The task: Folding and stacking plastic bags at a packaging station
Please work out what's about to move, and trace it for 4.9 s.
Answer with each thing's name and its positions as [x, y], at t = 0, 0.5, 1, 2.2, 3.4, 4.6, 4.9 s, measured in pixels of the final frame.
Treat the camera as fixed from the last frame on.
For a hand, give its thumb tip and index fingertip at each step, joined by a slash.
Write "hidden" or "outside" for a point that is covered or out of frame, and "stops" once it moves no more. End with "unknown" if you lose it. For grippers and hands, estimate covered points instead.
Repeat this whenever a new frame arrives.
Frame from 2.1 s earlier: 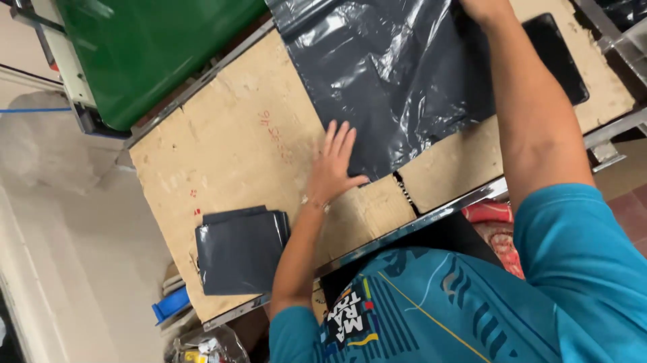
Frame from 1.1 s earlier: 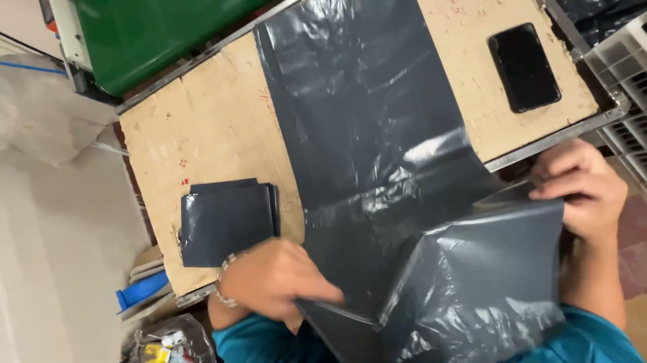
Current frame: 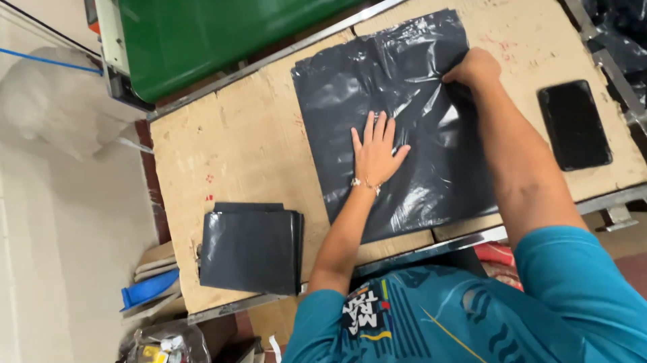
dark gray plastic bag bundle: [399, 126] [401, 133] [405, 170] [452, 176] [228, 264] [270, 249] [338, 279]
dark gray plastic bag bundle: [251, 249] [251, 249] [251, 249] [251, 249] [249, 248] [265, 250] [320, 271]
left hand: [404, 148]/[389, 122] [343, 125]/[367, 126] [308, 142]/[310, 137] [400, 128]/[409, 141] [198, 248]/[186, 254] [236, 228]/[218, 228] [288, 254]/[283, 257]
right hand: [441, 85]/[472, 64] [430, 46]/[444, 45] [519, 190]/[490, 180] [475, 227]/[473, 225] [283, 243]/[284, 230] [287, 270]/[280, 227] [340, 258]/[336, 218]

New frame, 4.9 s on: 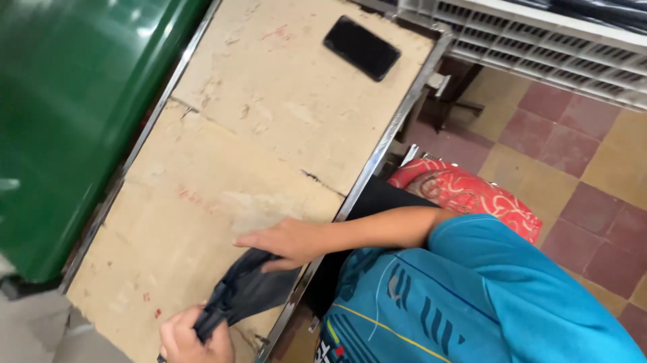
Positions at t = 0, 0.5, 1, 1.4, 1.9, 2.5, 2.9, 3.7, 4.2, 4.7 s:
dark gray plastic bag bundle: [248, 287] [477, 98] outside outside outside hidden hidden hidden hidden hidden
dark gray plastic bag bundle: [251, 293] [442, 125] outside outside hidden hidden hidden hidden hidden hidden
left hand: [205, 302]/[203, 308] [395, 100]/[378, 95] outside outside outside [272, 178]/[273, 179] [277, 184]/[277, 195] [259, 184]/[260, 194] [270, 269]/[255, 265] [244, 248]/[241, 246]
right hand: [264, 270]/[238, 242] [474, 142]/[476, 142] unknown

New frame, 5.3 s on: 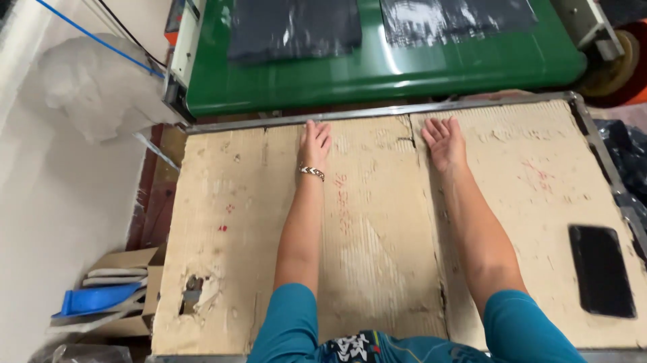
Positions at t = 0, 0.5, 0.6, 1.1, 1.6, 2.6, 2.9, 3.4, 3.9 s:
dark gray plastic bag bundle: [295, 26] [282, 98] [272, 129] outside [282, 245] [291, 239] [289, 223] [279, 271] [299, 276]
dark gray plastic bag bundle: [457, 17] [465, 91] [467, 133] [466, 213] stops
left hand: [308, 121]/[314, 123] [267, 163]/[276, 168] [256, 196]/[267, 198] [179, 360]/[180, 356] [207, 259]/[187, 254] [305, 240]/[282, 213] [300, 230]/[287, 211] [219, 241]/[217, 223] [237, 248]/[211, 233]
right hand: [453, 116]/[442, 118] [447, 164]/[447, 171] [429, 226]/[427, 236] outside [347, 225]/[352, 216] [340, 188]/[352, 165] [324, 157]/[337, 129] [350, 265]/[329, 265] [334, 320]/[336, 286]

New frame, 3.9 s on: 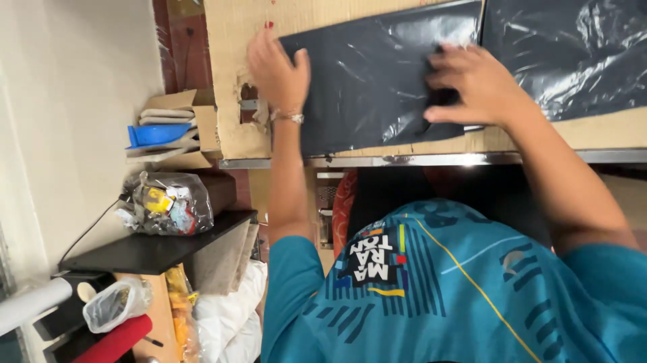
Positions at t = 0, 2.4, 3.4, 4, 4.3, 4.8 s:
dark gray plastic bag bundle: [376, 79] [306, 89] stops
dark gray plastic bag bundle: [571, 52] outside [585, 11] outside outside outside
left hand: [302, 49]/[271, 29] [513, 61]/[536, 43] outside outside outside outside

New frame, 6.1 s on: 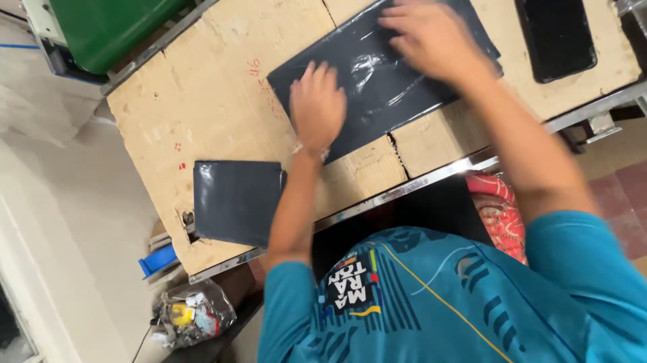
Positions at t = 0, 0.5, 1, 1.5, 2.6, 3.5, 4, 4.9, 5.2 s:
dark gray plastic bag bundle: [238, 202] [238, 202] [238, 202] [238, 202] [248, 191] [250, 197] [277, 229] outside outside
dark gray plastic bag bundle: [379, 79] [370, 65] [382, 106] [406, 73] [215, 216] [230, 204] [282, 240] outside outside
left hand: [340, 90]/[334, 69] [346, 127]/[306, 96] [380, 119]/[377, 127] [351, 73]/[336, 87] [187, 205]/[171, 209] [216, 171]/[191, 171] [242, 228]/[238, 219] [626, 145]/[640, 101] outside
right hand: [393, 41]/[382, 21] [423, 9]/outside [400, 175]/[385, 162] [457, 98]/[450, 100] [262, 211]/[265, 203] [262, 259]/[238, 241] [302, 213]/[290, 185] outside unknown

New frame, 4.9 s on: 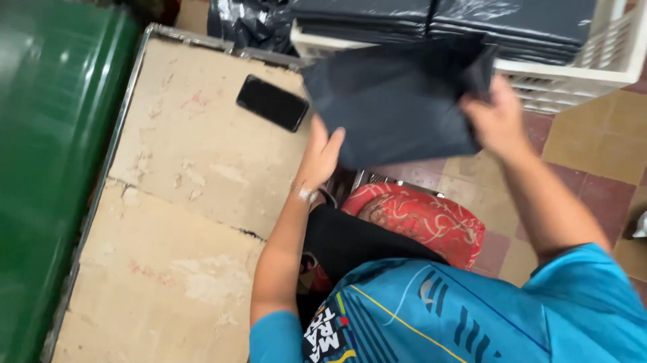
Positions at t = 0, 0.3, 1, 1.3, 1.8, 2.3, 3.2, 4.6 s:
dark gray plastic bag bundle: [396, 109] outside outside outside hidden hidden hidden hidden
dark gray plastic bag bundle: [396, 101] outside outside outside outside hidden hidden hidden
left hand: [341, 127]/[327, 102] outside outside outside [247, 210]/[240, 207] [186, 322]/[186, 324] [188, 320]/[189, 324] [86, 297]/[99, 290]

